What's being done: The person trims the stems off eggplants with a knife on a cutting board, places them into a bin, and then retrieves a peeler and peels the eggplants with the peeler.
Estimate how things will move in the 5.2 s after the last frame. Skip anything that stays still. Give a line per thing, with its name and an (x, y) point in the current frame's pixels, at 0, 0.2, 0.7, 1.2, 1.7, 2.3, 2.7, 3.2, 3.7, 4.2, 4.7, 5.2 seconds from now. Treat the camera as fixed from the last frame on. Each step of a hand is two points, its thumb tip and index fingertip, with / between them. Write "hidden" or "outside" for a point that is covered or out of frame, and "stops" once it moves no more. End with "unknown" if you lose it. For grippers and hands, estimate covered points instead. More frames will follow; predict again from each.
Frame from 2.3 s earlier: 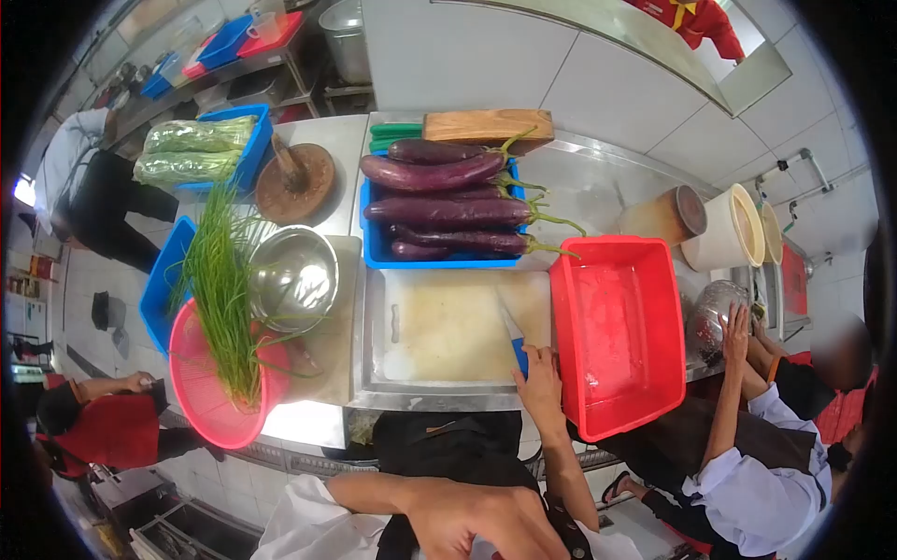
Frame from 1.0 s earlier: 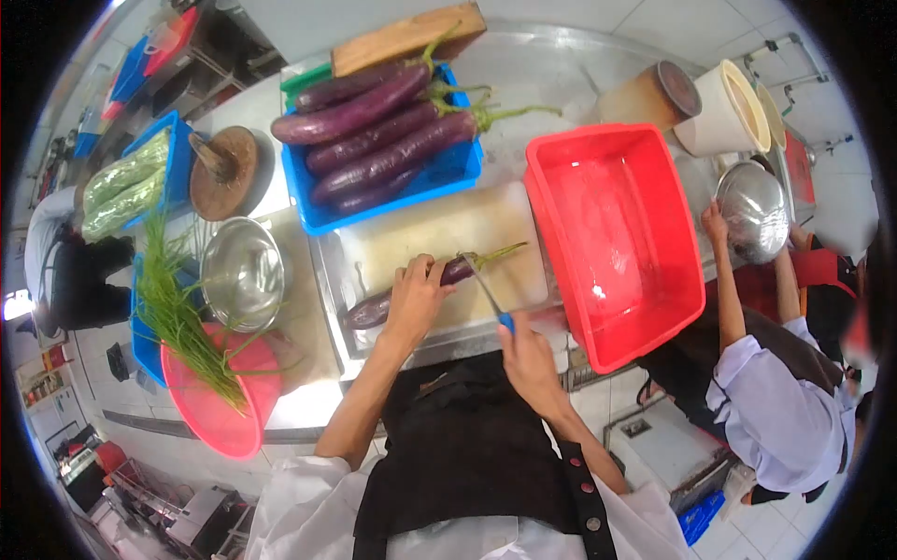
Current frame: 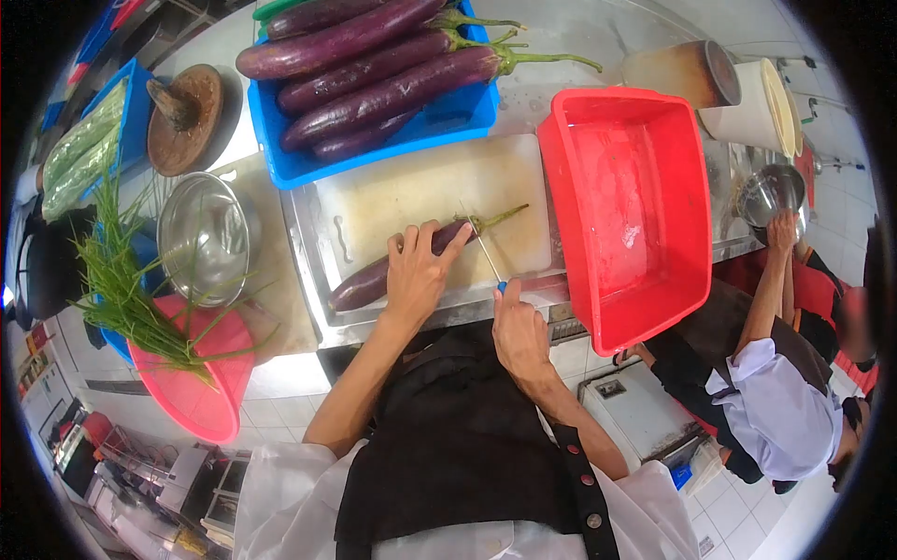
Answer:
blue-handled knife: (492, 266) (488, 260) (497, 288) (501, 256) (565, 257) (552, 253) (507, 226) (574, 287) (680, 251) (654, 230) (500, 225) (564, 261)
slim dark eggplant: (399, 269) (400, 267) (390, 252) (454, 270) (506, 270) (406, 124) stops
long thick eggplant: (392, 97) (392, 97) (392, 97) (392, 97) (392, 97) (392, 97) (391, 87) (406, 90) (388, 272) (372, 278) (332, 200) (380, 221)
green eggplant stem: (498, 218) (498, 217) (500, 223) (500, 223) (500, 223) (500, 223) (492, 228) (546, 289) (652, 270) (617, 262) (475, 251) (502, 219)
left hand: (448, 254)/(467, 224) (446, 256)/(467, 225) (438, 224)/(434, 190) (447, 220)/(426, 170) (503, 251)/(491, 202) (428, 93)/(427, 55) (432, 94)/(425, 59) (460, 85)/(451, 32) (461, 277)/(442, 180) (419, 273)/(394, 223) (387, 186)/(357, 120) (425, 187)/(416, 148)
right hand: (494, 297)/(511, 296) (489, 285)/(507, 284) (497, 312)/(510, 310) (457, 314)/(479, 290) (495, 303)/(524, 297) (526, 281)/(526, 279) (484, 248)/(501, 236) (538, 285)/(557, 268) (637, 254)/(648, 259) (607, 244)/(615, 246) (477, 243)/(496, 232) (533, 275)/(541, 286)

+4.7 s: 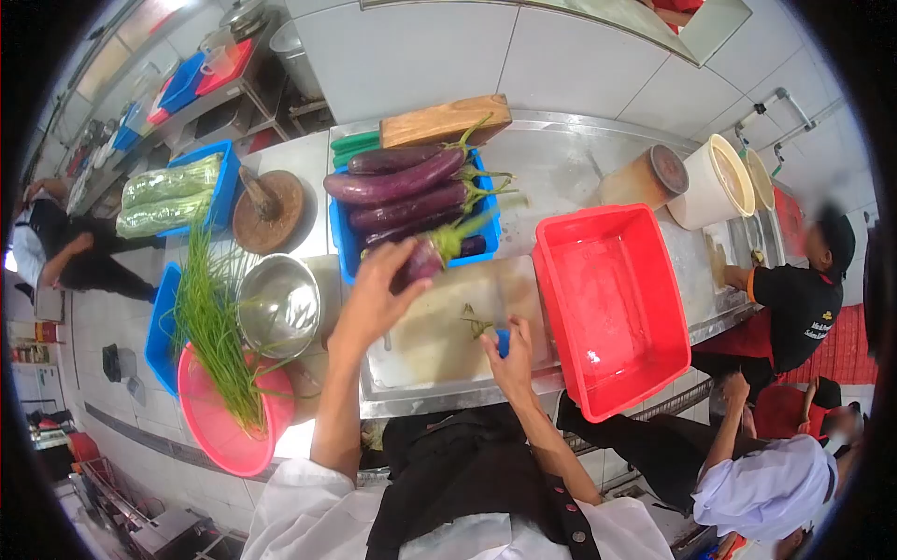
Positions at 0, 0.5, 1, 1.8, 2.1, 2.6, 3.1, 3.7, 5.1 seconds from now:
blue-handled knife: (502, 322) (552, 347) (529, 337) (625, 308) (507, 356) (480, 362) (493, 354) (486, 351) (649, 319)
slim dark eggplant: (455, 248) (455, 248) (434, 248) (608, 318) (621, 285) stops
long thick eggplant: (392, 287) (419, 310) (421, 304) (401, 314) (389, 344) (418, 366) (420, 372) (419, 382) (613, 325)
green eggplant stem: (479, 326) (493, 300) stops
left hand: (426, 282)/(411, 240) (449, 291)/(444, 264) (437, 280)/(430, 242) (429, 304)/(411, 281) (416, 345)/(404, 319) (443, 368)/(435, 338) (462, 356)/(469, 328) (458, 350)/(473, 323) (450, 221)/(429, 192)
right hand: (485, 335)/(499, 327) (528, 359)/(535, 367) (506, 356)/(515, 361) (605, 324)/(620, 333) (514, 370)/(523, 371) (489, 388)/(502, 384) (498, 375)/(511, 375) (487, 366)/(499, 366) (621, 341)/(635, 343)

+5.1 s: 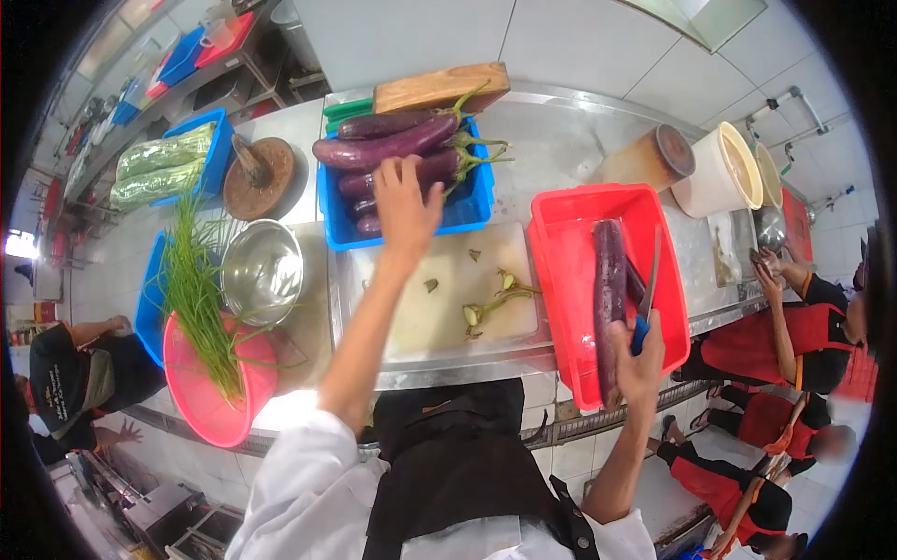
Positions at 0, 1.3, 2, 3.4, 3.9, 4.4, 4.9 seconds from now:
blue-handled knife: (648, 301) (473, 333) (481, 329) (532, 334) (510, 341) (474, 320) (472, 317)
long thick eggplant: (610, 308) (622, 275) stops
long purple eggplant: (399, 175) (414, 332) (417, 342) (601, 258) stops
curved bright purple eggplant: (387, 147) (387, 147) (387, 147) (388, 172) (396, 314) (407, 323) (412, 328)
left hand: (440, 186)/(419, 156) (433, 332)/(434, 299) (436, 330)/(459, 294) (416, 175)/(407, 144) (413, 317)/(401, 294) (425, 327)/(436, 296) (426, 323)/(449, 293)
right hand: (616, 323)/(631, 325) (477, 357)/(493, 357) (487, 353)/(502, 353) (526, 345)/(536, 341) (506, 356)/(511, 359) (477, 342)/(490, 345) (476, 340)/(489, 343)

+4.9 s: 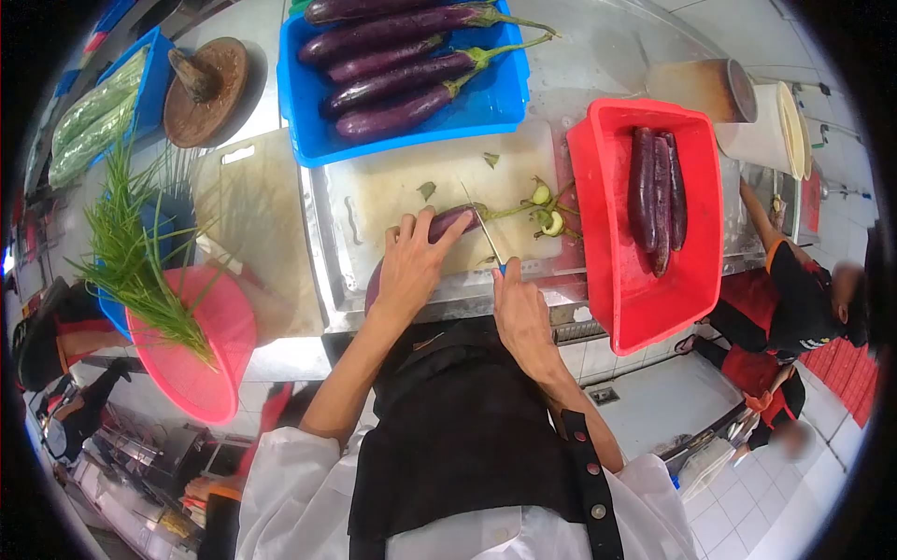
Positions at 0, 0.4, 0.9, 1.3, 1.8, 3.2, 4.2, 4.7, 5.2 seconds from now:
blue-handled knife: (491, 244) (480, 229) (503, 293) (530, 319) (516, 314) (498, 261) (487, 240) (530, 291) (551, 307)
curved bright purple eggplant: (409, 245) (415, 251) (398, 250) (520, 256) (634, 159) stops
thin dark eggplant: (398, 84) (398, 84) (398, 84) (398, 84) (402, 76) (424, 264) (423, 265) (488, 242) (643, 249)
short plump eggplant: (395, 115) (395, 115) (395, 115) (395, 115) (395, 115) (395, 115) (395, 115) (395, 115) (402, 95)
left hand: (433, 249)/(463, 214) (430, 248)/(468, 211) (417, 225)/(435, 182) (594, 225)/(586, 131) (452, 66)/(441, 40) (458, 259)/(468, 229) (450, 258)/(476, 226) (507, 192)/(486, 146) (446, 95)/(436, 67)
right hand: (496, 274)/(511, 277) (482, 259)/(495, 259) (503, 310)/(518, 304) (514, 329)/(519, 334) (514, 320)/(524, 314) (500, 290)/(516, 288) (488, 270)/(502, 268) (518, 318)/(521, 321) (548, 324)/(546, 329)

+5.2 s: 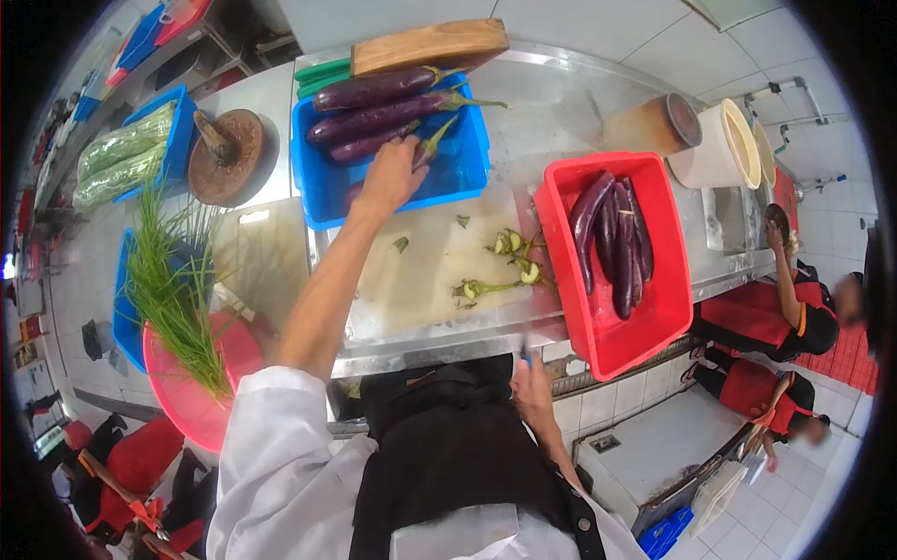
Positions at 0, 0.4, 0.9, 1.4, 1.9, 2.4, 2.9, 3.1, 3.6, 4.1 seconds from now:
blue-handled knife: (526, 347) (508, 310) (473, 310) (471, 314) (472, 329) (483, 354) (528, 350) (519, 363) (512, 325) (484, 298)
short plump eggplant: (388, 172) (388, 287) (410, 304) (411, 303) (411, 304) (393, 284) (602, 240) stops
medium dark eggplant: (374, 88) (374, 88) (374, 88) (374, 88) (374, 88) (374, 88) (374, 88) (374, 88) (372, 89) (406, 285)
left hand: (424, 171)/(416, 147) (433, 293)/(426, 267) (424, 321)/(420, 295) (421, 314)/(448, 286) (426, 312)/(445, 286) (422, 294)/(428, 263) (526, 208)/(504, 174) (407, 123)/(388, 88) (394, 102)/(382, 67) (422, 297)/(403, 265)
right hand: (523, 361)/(524, 367) (501, 331)/(508, 332) (475, 332)/(488, 333) (475, 339)/(487, 338) (475, 346)/(488, 343) (481, 368)/(493, 366) (520, 372)/(522, 373) (513, 379)/(519, 378) (508, 347)/(517, 342) (486, 323)/(493, 324)

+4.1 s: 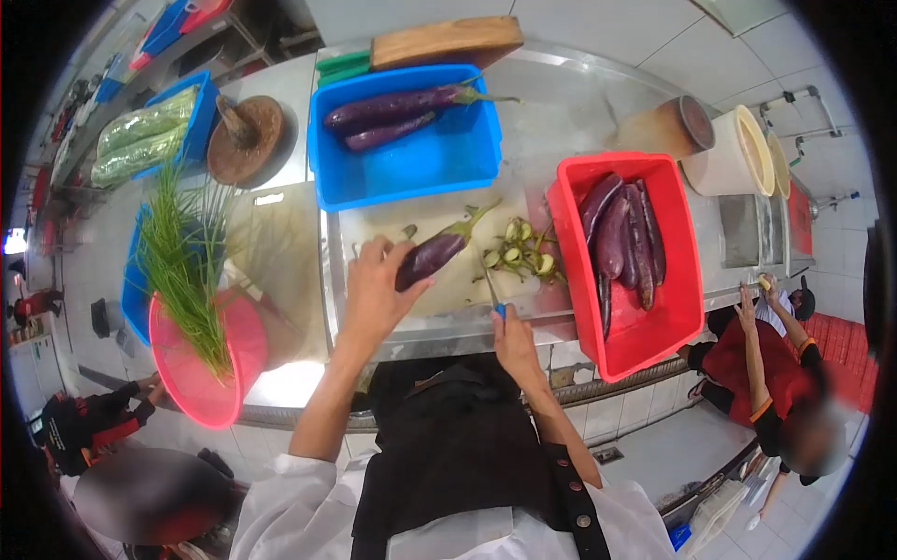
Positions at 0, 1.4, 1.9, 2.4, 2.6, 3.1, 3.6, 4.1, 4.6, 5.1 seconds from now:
blue-handled knife: (492, 291) (467, 293) (466, 289) (490, 331) (487, 332) (497, 331) (487, 307) (450, 302) (462, 292) (467, 297)
medium dark eggplant: (413, 269) (405, 295) (405, 294) (400, 282) (424, 277) (594, 240) stops
long eggplant with thin stalk: (392, 106) (392, 106) (392, 106) (392, 106) (392, 106) (392, 103) (405, 264) (394, 307) stops
left hand: (428, 282)/(411, 248) (432, 296)/(443, 265) (430, 294)/(445, 264) (422, 281)/(426, 251) (449, 257)/(441, 222) (416, 118)/(421, 83) (433, 277)/(418, 228) (422, 310)/(412, 275) (420, 302)/(416, 275) (424, 304)/(442, 273)
right hand: (493, 316)/(500, 318) (475, 318)/(487, 321) (473, 318)/(487, 319) (486, 345)/(499, 345) (487, 352)/(499, 351) (493, 351)/(505, 346) (490, 325)/(498, 327) (461, 327)/(475, 325) (468, 319)/(483, 317) (474, 321)/(488, 325)

